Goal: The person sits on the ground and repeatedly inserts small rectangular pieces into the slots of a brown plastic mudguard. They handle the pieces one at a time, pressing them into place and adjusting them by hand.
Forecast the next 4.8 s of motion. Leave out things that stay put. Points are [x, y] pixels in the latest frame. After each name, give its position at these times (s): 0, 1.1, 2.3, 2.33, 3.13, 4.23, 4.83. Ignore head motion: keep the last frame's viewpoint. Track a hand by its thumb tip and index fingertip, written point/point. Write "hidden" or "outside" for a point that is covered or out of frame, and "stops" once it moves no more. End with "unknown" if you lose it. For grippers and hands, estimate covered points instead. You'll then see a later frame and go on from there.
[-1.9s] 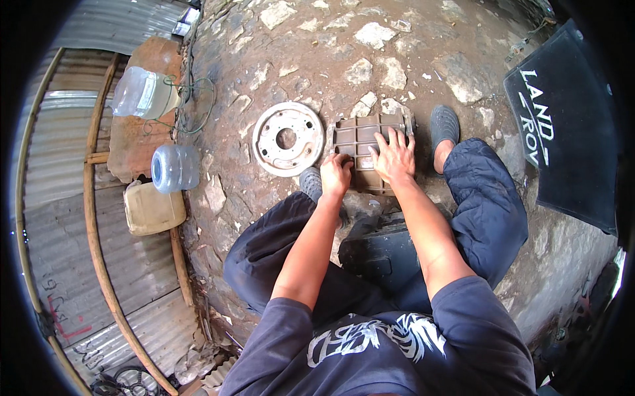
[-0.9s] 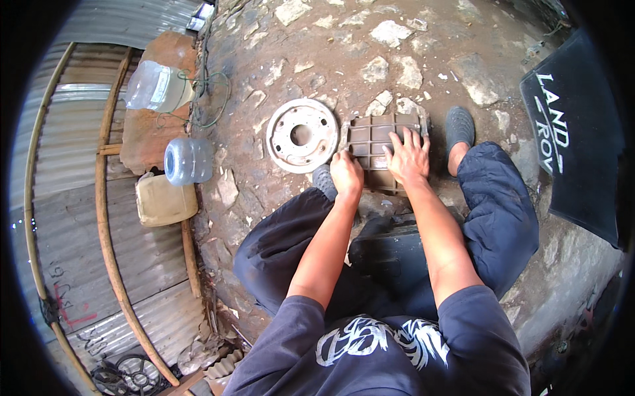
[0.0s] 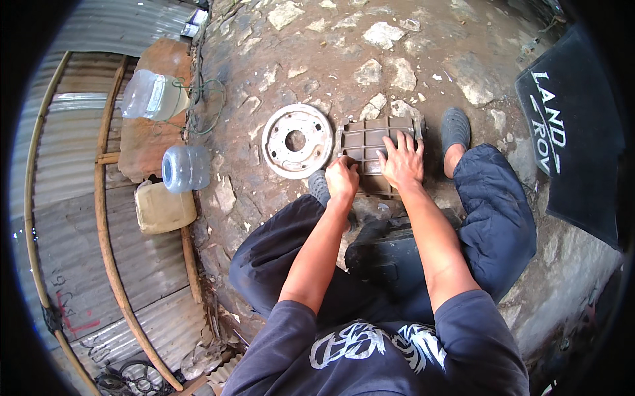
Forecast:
left hand: [355, 165]/[351, 163] [346, 165]/[349, 167] [341, 164]/[336, 166] [341, 165]/[336, 167] [340, 160]/[335, 162] [351, 169]/[349, 166] [359, 163]/[352, 158]

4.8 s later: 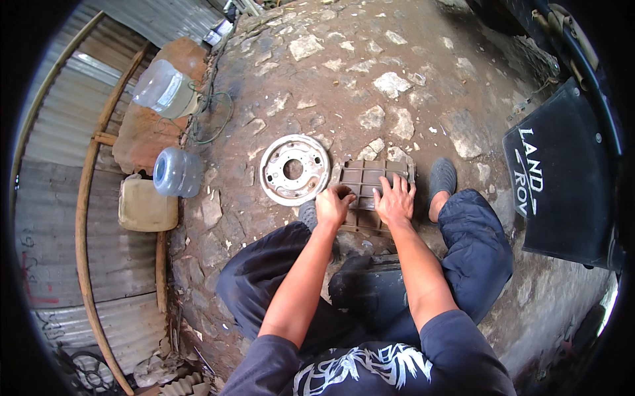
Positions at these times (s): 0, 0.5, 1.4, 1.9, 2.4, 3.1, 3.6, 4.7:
small brown sandpaper piece: [346, 193] [329, 158] [344, 129] [356, 149] [358, 138] [369, 133] [376, 132] [378, 143]
left hand: [355, 197]/[349, 192] [323, 173]/[314, 154] [316, 124]/[319, 123] [335, 139]/[327, 133] [342, 136]/[339, 126] [366, 149]/[364, 127] [374, 147]/[367, 129] [374, 145]/[366, 124]
right hand: [376, 192]/[384, 177] [347, 167]/[346, 150] [362, 139]/[355, 115] [370, 155]/[362, 129] [368, 147]/[362, 124] [373, 142]/[373, 118] [382, 135]/[383, 119] [397, 134]/[388, 122]

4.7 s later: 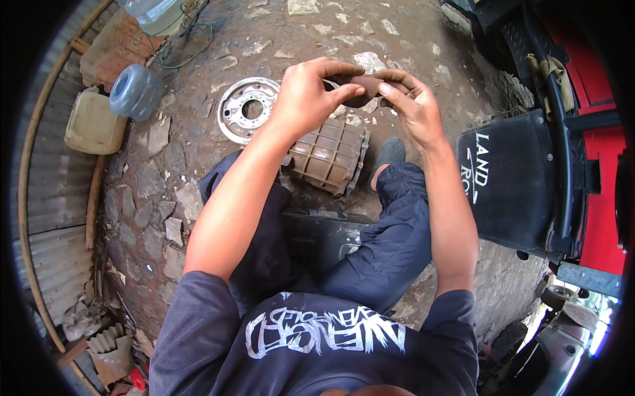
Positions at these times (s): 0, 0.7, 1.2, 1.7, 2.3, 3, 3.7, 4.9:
small brown sandpaper piece: [362, 89] [357, 96] [353, 93] [358, 94] [355, 102] [358, 107] [367, 98] [366, 101]
left hand: [359, 88]/[357, 71] [358, 88]/[351, 72] [353, 85]/[350, 78] [358, 94]/[353, 84] [360, 93]/[351, 86] [361, 100]/[351, 91] [363, 109]/[353, 92] [354, 93]/[353, 87]
right hand: [383, 86]/[375, 76] [372, 87]/[375, 77] [365, 92]/[371, 74] [372, 94]/[372, 82] [368, 98]/[369, 89] [372, 101]/[370, 96] [382, 97]/[379, 86] [381, 110]/[384, 98]

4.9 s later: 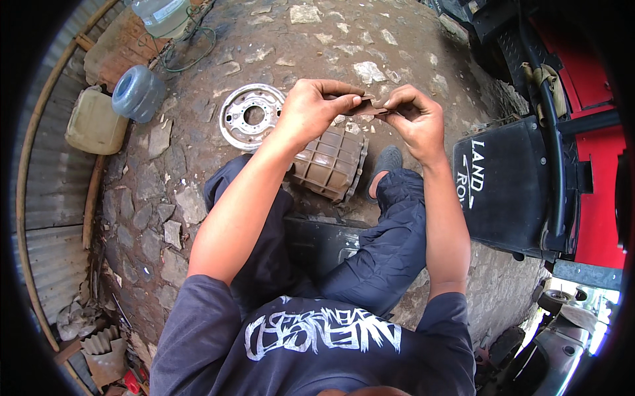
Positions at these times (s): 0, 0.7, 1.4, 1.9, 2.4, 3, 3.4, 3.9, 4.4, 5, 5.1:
small brown sandpaper piece: [368, 108] [370, 123] [365, 121] [366, 115] [368, 106] [371, 101] [374, 87] [382, 89] [414, 87] hidden hidden
left hand: [357, 101]/[356, 95] [366, 108]/[363, 96] [363, 100]/[362, 97] [362, 102]/[360, 91] [362, 107]/[364, 97] [367, 111]/[365, 89] [369, 96]/[367, 78] [362, 95]/[363, 77] [365, 131]/[360, 111] [309, 148]/[302, 138] [305, 142]/[296, 134]
right hand: [382, 117]/[385, 106] [375, 112]/[375, 96] [374, 112]/[374, 99] [375, 105]/[372, 93] [371, 112]/[371, 96] [376, 111]/[383, 98] [384, 99]/[377, 83] [388, 94]/[374, 75] [410, 86]/[407, 77] [350, 157]/[352, 150] [343, 156]/[343, 148]

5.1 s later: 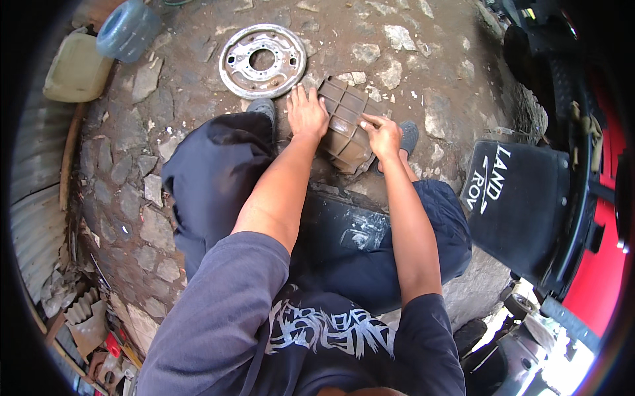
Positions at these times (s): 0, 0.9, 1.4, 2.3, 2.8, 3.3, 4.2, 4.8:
left hand: [322, 99]/[312, 88] [322, 104]/[313, 104] stops
right hand: [363, 124]/[365, 115] [359, 124]/[357, 118] [351, 119]/[350, 111] [354, 120]/[354, 111] [349, 116]/[346, 107] [354, 123]/[350, 114] [359, 124]/[355, 116] [351, 117]/[347, 111]

